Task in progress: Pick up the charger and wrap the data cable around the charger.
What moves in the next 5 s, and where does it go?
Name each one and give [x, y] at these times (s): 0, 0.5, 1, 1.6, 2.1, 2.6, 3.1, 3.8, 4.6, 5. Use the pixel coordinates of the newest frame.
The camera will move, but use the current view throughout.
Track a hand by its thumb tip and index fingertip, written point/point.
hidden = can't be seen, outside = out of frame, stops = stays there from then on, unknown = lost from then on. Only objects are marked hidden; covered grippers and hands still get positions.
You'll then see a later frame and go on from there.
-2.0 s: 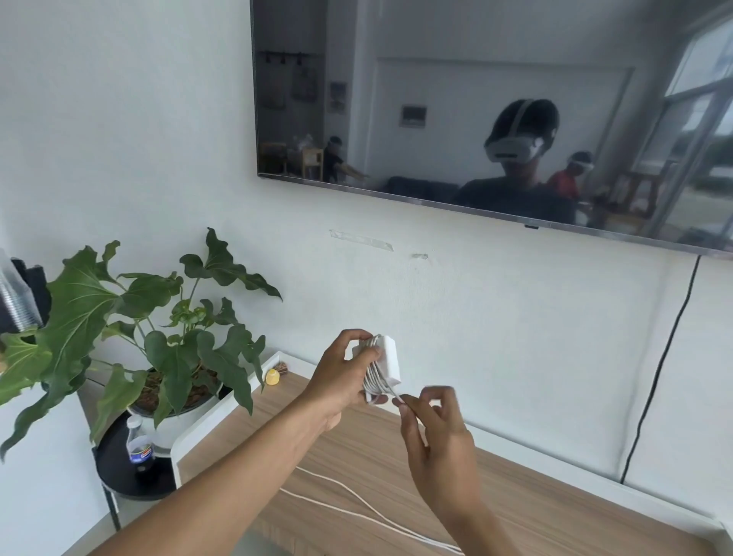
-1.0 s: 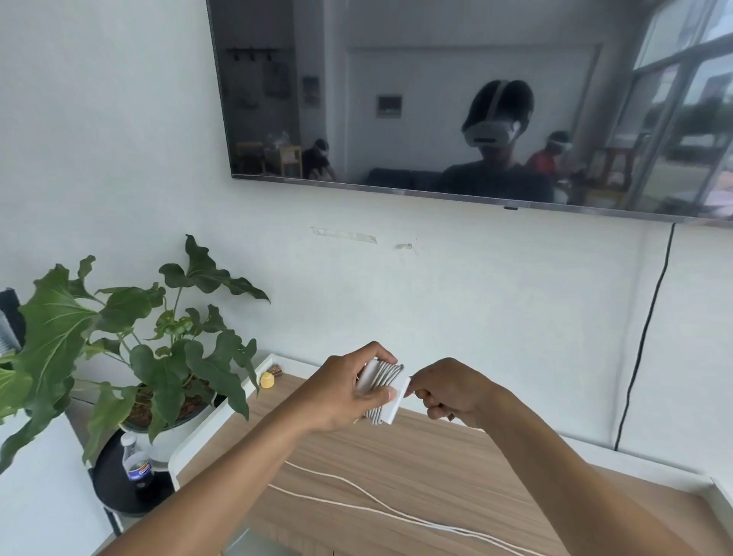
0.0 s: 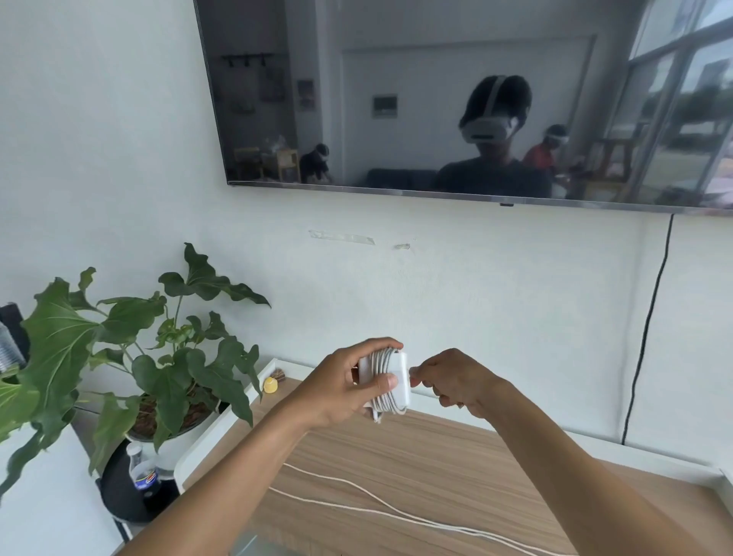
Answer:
white charger with coiled cable: [386, 381] [367, 357] [378, 357] [382, 348] [400, 332] [401, 341] [377, 359] [409, 353] [402, 420] [402, 426]
left hand: [397, 377]/[404, 348] [369, 347]/[369, 326] [379, 339]/[381, 334] [382, 328]/[379, 326] [399, 349]/[386, 305] [386, 326]/[385, 311] [371, 340]/[371, 332] [406, 322]/[406, 320] [422, 411]/[413, 383] [423, 417]/[414, 389]
right hand: [410, 381]/[417, 387] [398, 370]/[382, 389] [371, 390]/[402, 346] [383, 376]/[406, 346] [415, 356]/[424, 329] [410, 369]/[425, 340] [437, 362]/[430, 371] [436, 369]/[438, 387] [435, 401]/[443, 407] [412, 396]/[437, 403]

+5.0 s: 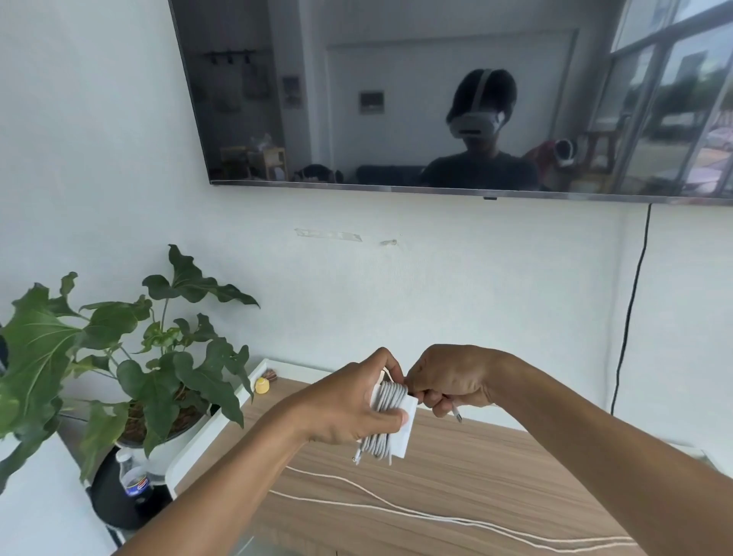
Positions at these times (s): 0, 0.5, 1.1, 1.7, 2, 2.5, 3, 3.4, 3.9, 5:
white charger with coiled cable: [388, 421] [389, 391] [394, 404] [391, 391] [391, 394] [386, 397] [386, 395] [386, 403] [380, 408] [364, 406]
left hand: [409, 412]/[400, 384] [402, 374]/[409, 358] [396, 369]/[398, 375] [388, 370]/[386, 367] [388, 371]/[383, 368] [389, 374]/[382, 368] [391, 375]/[383, 369] [389, 380]/[382, 374] [380, 383]/[376, 377] [349, 376]/[358, 381]
right hand: [398, 391]/[422, 396] [410, 363]/[391, 349] [407, 381]/[394, 379] [386, 400]/[395, 360] [387, 412]/[389, 378] [399, 394]/[390, 390] [405, 391]/[403, 402] [405, 394]/[400, 398] [401, 403]/[390, 392] [379, 400]/[371, 407]

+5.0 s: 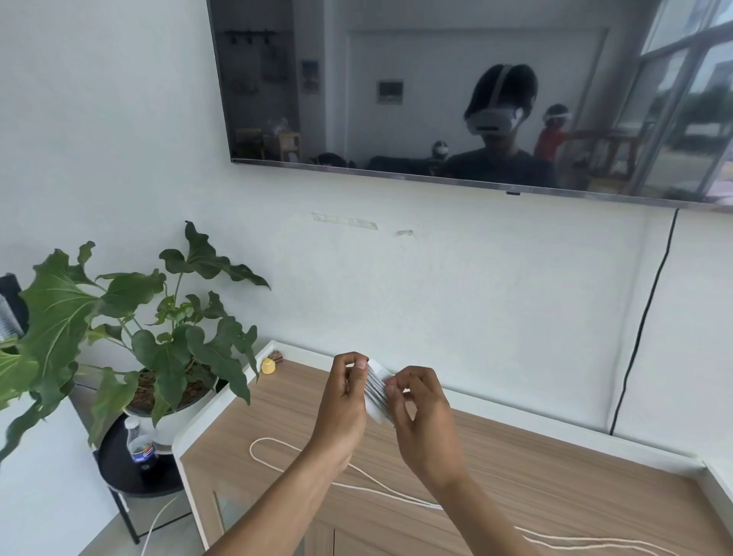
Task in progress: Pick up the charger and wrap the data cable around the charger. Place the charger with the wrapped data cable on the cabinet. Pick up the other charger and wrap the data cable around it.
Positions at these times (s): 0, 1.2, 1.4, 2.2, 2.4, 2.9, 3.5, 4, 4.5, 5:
white charger with coiled cable: [377, 390] [409, 398] [430, 390] [388, 410] [365, 415] [341, 418] stops
left hand: [363, 359]/[372, 364] [401, 422]/[400, 379] [424, 411]/[418, 369] [388, 419]/[384, 388] [361, 420]/[361, 393] [334, 416]/[334, 398] [352, 396]/[347, 383] [472, 404]/[473, 408] [656, 509]/[653, 513] outside
right hand: [392, 384]/[383, 391] [403, 426]/[423, 383] [434, 413]/[446, 364] [401, 418]/[392, 386] [375, 420]/[369, 393] [347, 418]/[345, 396] [363, 417]/[363, 394] [496, 422]/[496, 430] [716, 542]/outside outside

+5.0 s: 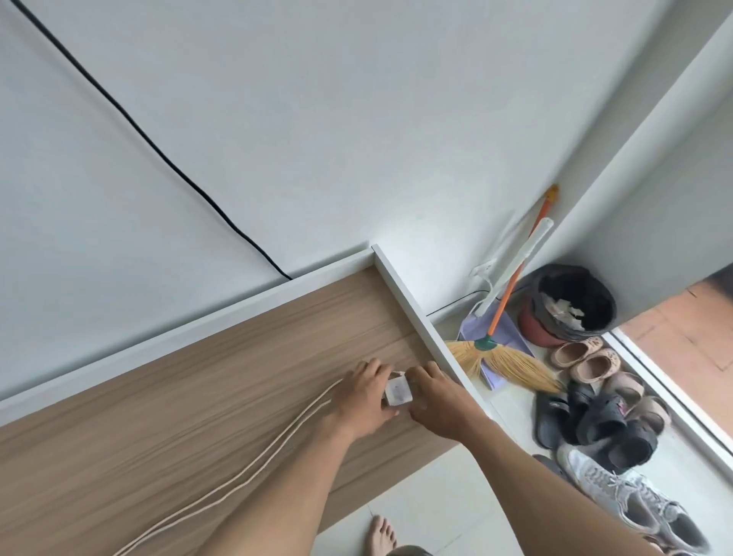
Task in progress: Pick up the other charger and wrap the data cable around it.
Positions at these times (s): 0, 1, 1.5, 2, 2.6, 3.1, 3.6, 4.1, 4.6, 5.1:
white charger with long cable: [397, 391] [194, 395] outside outside outside outside outside outside outside outside
left hand: [397, 408]/[394, 372] [230, 401]/[198, 378] outside outside outside outside unknown
right hand: [412, 408]/[407, 378] [194, 495]/[156, 491] outside outside outside outside outside unknown

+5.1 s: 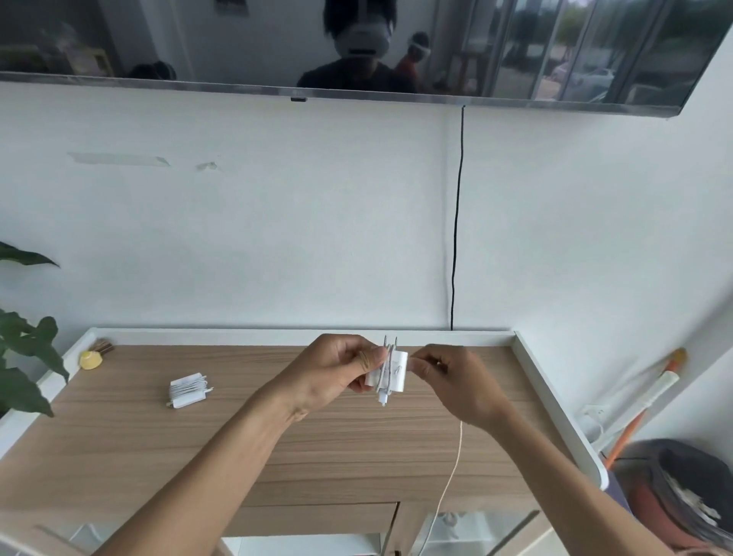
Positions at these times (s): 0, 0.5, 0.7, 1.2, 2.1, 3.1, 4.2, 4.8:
white charger with long cable: [389, 369] [379, 395] [368, 364] [371, 370] [383, 346] [368, 333] [361, 326] [382, 365]
left hand: [386, 352]/[388, 367] [389, 381]/[374, 385] [370, 348]/[361, 364] [373, 346]/[383, 361] [367, 348]/[380, 334] [357, 337]/[359, 322] [347, 322]/[355, 319] [372, 363]/[377, 354]
right hand: [408, 361]/[408, 371] [390, 357]/[393, 371] [387, 349]/[379, 355] [389, 360]/[379, 356] [390, 321]/[382, 331] [377, 360]/[386, 376] [364, 362]/[378, 383] [383, 330]/[384, 342]

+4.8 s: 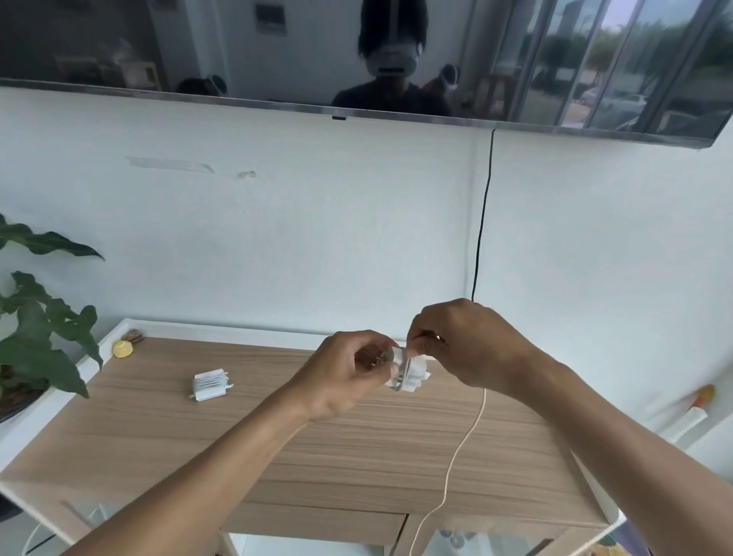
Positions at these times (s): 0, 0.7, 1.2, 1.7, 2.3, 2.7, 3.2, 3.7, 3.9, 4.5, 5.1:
white charger with long cable: [405, 370] [397, 347] [398, 350] [410, 380] [388, 335] [372, 343] [381, 368] [373, 338] [371, 348] [371, 358] [354, 333]
left hand: [395, 368]/[400, 360] [386, 339]/[390, 341] [392, 352]/[387, 343] [396, 376]/[406, 364] [375, 330]/[382, 334] [365, 342]/[358, 337] [367, 360]/[376, 354] [359, 332]/[364, 336] [360, 342]/[359, 342] [353, 349]/[371, 353] [341, 329]/[345, 332]
right hand: [409, 337]/[408, 349] [390, 376]/[384, 391] [413, 356]/[426, 375] [411, 341]/[407, 355] [392, 362]/[386, 379] [403, 343]/[407, 357] [394, 341]/[384, 355] [385, 362]/[407, 386] [389, 362]/[409, 385] [386, 325]/[382, 342] [374, 360]/[373, 378]

